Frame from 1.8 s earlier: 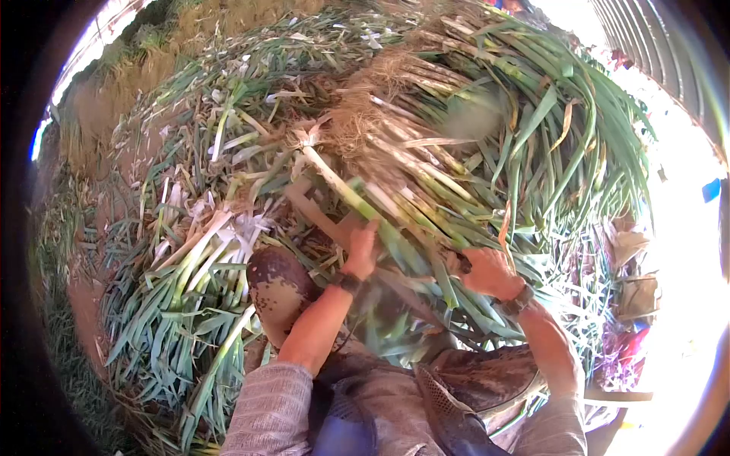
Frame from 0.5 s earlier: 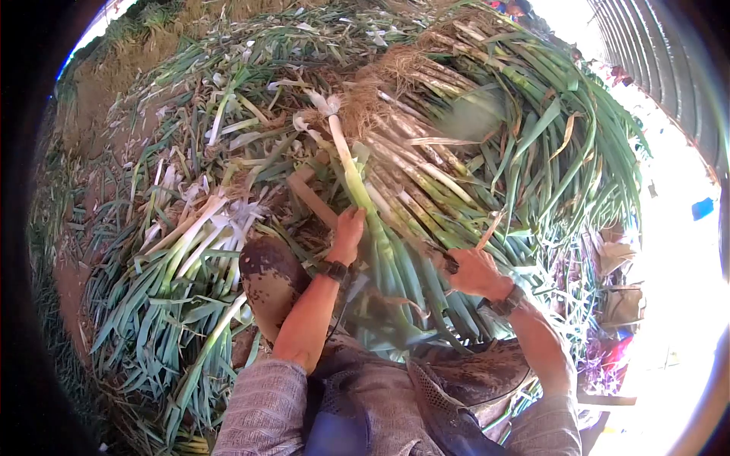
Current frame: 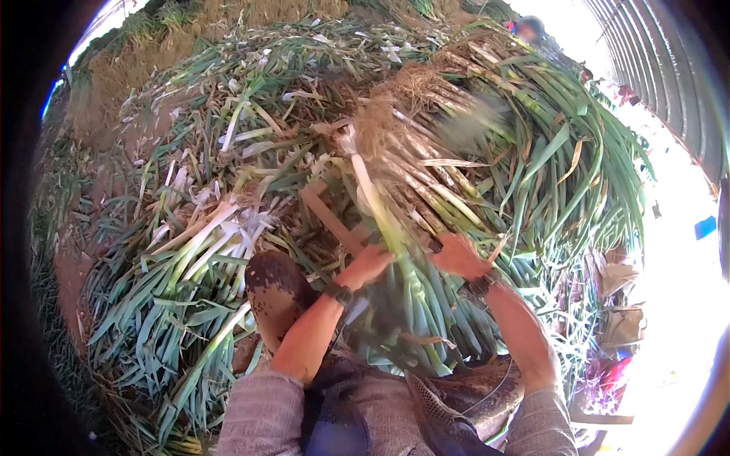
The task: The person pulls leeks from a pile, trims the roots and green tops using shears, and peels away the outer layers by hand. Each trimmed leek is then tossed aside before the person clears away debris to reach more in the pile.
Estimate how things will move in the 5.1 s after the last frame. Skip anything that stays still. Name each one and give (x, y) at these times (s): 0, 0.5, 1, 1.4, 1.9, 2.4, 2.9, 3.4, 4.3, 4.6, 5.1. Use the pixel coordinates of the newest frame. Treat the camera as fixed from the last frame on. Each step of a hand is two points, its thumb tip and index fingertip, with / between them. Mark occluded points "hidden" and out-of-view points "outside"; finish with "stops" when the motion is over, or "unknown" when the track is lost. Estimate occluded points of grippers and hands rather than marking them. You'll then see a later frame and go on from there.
shears: (424, 239) (421, 244) (437, 268) (435, 274) (441, 276) (448, 228) (447, 240) (452, 233) (475, 310) (479, 320) (490, 322)
leek: (395, 245) (396, 268) (381, 252) (392, 246) (392, 254) (397, 251) (398, 258) (401, 259) (132, 145) hidden hidden
bunch of leeks: hidden hidden hidden hidden hidden hidden hidden hidden (440, 254) (440, 254) (426, 253)
left hand: (393, 252)/(397, 254) (392, 262)/(379, 262) (368, 212)/(353, 209) (374, 209)/(375, 212) (379, 203)/(380, 205) (401, 213)/(401, 208) (402, 215)/(398, 214) (408, 220)/(403, 222) (189, 9)/(178, 8) (321, 180)/(314, 175) (409, 245)/(409, 245)
right hand: (429, 248)/(438, 247) (430, 252)/(439, 248) (448, 279)/(452, 270) (443, 288)/(449, 279) (446, 285)/(452, 279) (452, 247)/(457, 234) (454, 252)/(463, 238) (460, 249)/(467, 237) (491, 321)/(493, 316) (496, 327)/(498, 324) (497, 330)/(501, 328)

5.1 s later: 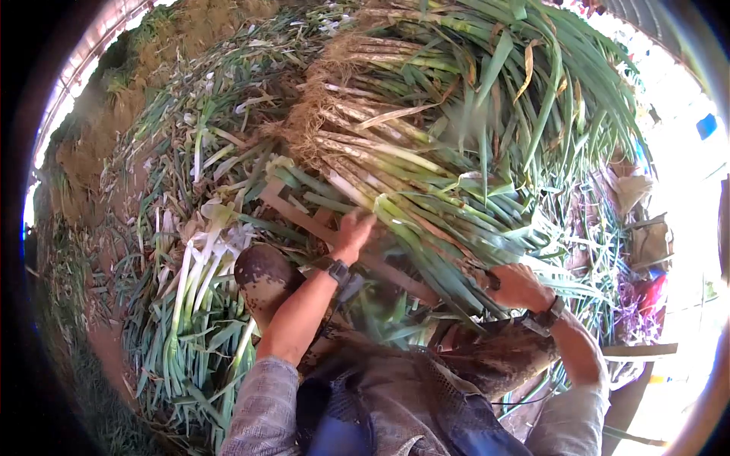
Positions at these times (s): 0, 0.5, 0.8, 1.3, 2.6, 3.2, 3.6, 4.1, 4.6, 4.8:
shears: (479, 275) (472, 269) (462, 251) (411, 229) (433, 244) (430, 230) (396, 211) (375, 195) (433, 231) (444, 233)
bunch of leeks: (390, 217) (394, 219) (392, 213) (397, 239) (369, 236) (368, 239) (370, 236) (361, 231) stops
left hand: (374, 213)/(375, 213) (374, 208)/(372, 208) (368, 193)/(374, 193) (386, 225)/(389, 222) (334, 192)/(338, 188) (347, 199)/(350, 196) (350, 198)/(353, 196) (332, 182)/(335, 181) (323, 168)/(332, 174) (318, 173)/(321, 176)
right hand: (488, 283)/(495, 278) (480, 278)/(487, 270) (469, 263)/(474, 256) (416, 229)/(430, 227) (432, 244)/(451, 246) (438, 236)/(445, 232) (413, 214)/(418, 208) (385, 205)/(389, 194) (439, 232)/(449, 227) (449, 238)/(458, 233)

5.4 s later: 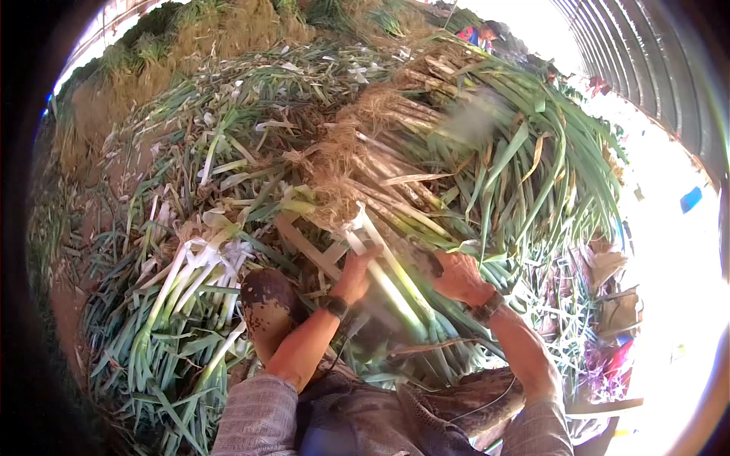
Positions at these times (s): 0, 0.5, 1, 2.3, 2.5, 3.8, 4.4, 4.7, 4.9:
shears: (422, 260) (422, 277) (450, 304) (427, 295) (409, 266) (446, 311) (441, 324) (443, 322) (435, 312)
bunch of leeks: (405, 299) (402, 301) (371, 275) (97, 235) (170, 338) stops
bunch of leeks: hidden hidden hidden (387, 266) (387, 266) (383, 282) (385, 287) stops
left hand: (377, 243)/(379, 244) (379, 243)/(381, 242) (330, 220)/(336, 211) (110, 195)/(108, 170) (284, 234)/(284, 239) (375, 260)/(375, 262) (364, 249)/(366, 248) (359, 248)/(360, 248) (357, 247)/(357, 247)
right hand: (428, 266)/(435, 256) (427, 281)/(435, 273) (453, 304)/(463, 303) (446, 303)/(450, 298) (424, 277)/(430, 273) (457, 318)/(459, 312) (456, 329)/(457, 321) (455, 330)/(456, 323) (449, 319)/(450, 312)

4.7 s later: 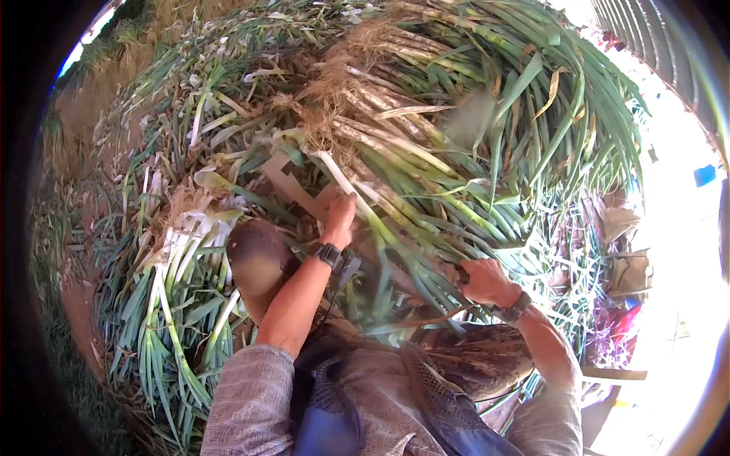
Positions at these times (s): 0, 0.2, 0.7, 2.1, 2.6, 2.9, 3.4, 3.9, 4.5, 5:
shears: (449, 271) (440, 260) (411, 224) (460, 264) (455, 262) (465, 262) (463, 260) (402, 204) (420, 215) (407, 203)
left hand: (354, 189)/(357, 189) (353, 189)/(354, 188) (370, 208)/(367, 204) (366, 189)/(362, 189) (352, 182)/(357, 191) (350, 184)/(356, 192) (348, 186)/(359, 190) (352, 192)/(364, 194) (361, 195)/(365, 192) (360, 195)/(369, 198)
right hand: (462, 281)/(464, 272) (455, 269)/(456, 260) (422, 231)/(431, 228) (470, 270)/(479, 267) (468, 264)/(475, 262) (476, 269)/(484, 266) (469, 263)/(480, 263) (415, 213)/(420, 208) (427, 221)/(435, 216) (408, 207)/(419, 204)

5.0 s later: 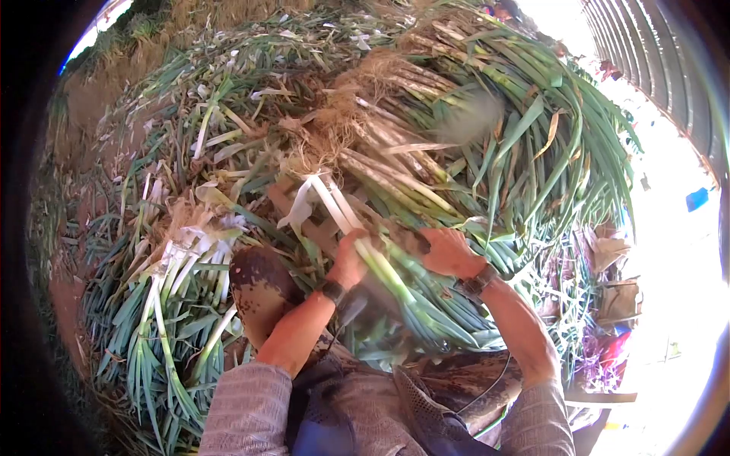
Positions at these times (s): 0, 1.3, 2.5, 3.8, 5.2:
shears: (409, 239) (476, 311) (411, 249) (481, 310) (447, 266)
bunch of leeks: (386, 269) (391, 281) (387, 274) (370, 244) (362, 233)
left hand: (365, 228)/(372, 232) (368, 236)/(369, 233) (371, 244)/(374, 235) (349, 178)/(342, 178) (341, 171)/(343, 165)
right hand: (411, 243)/(421, 240) (481, 315)/(489, 313) (422, 256)/(425, 252) (489, 313)/(494, 312) (458, 273)/(460, 266)

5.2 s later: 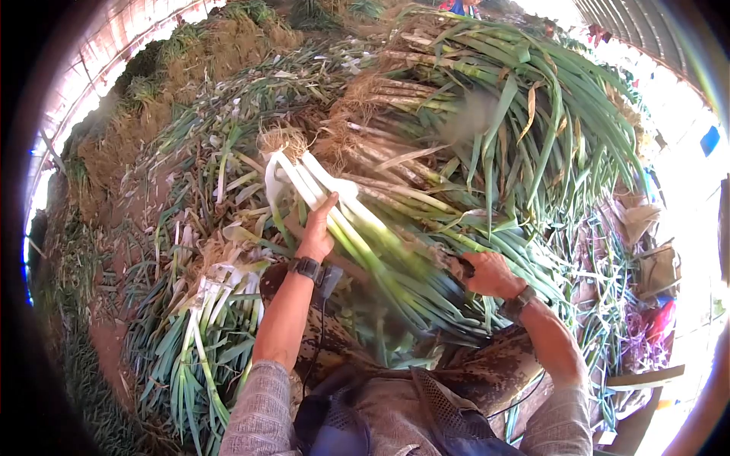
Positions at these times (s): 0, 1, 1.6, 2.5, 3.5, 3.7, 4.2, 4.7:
shears: (451, 263) (427, 234) (432, 228) (484, 259) (581, 245) (510, 270) (483, 294) (460, 272)
bunch of leeks: (365, 245) (383, 238) (389, 235) (382, 241) (373, 247) (378, 245) (380, 248) (389, 243)
left hand: (335, 192)/(338, 187) (361, 194)/(361, 193) (370, 194)/(376, 189) (363, 188)/(360, 183) (319, 178)/(328, 178) (327, 176)/(338, 173) (345, 182)/(344, 180) (345, 179)/(366, 173)
right hand: (461, 269)/(464, 262) (430, 238)/(434, 234) (434, 235)/(438, 226) (488, 262)/(494, 262) (567, 251)/(567, 254) (518, 274)/(523, 273) (498, 299)/(498, 292) (470, 275)/(474, 262)

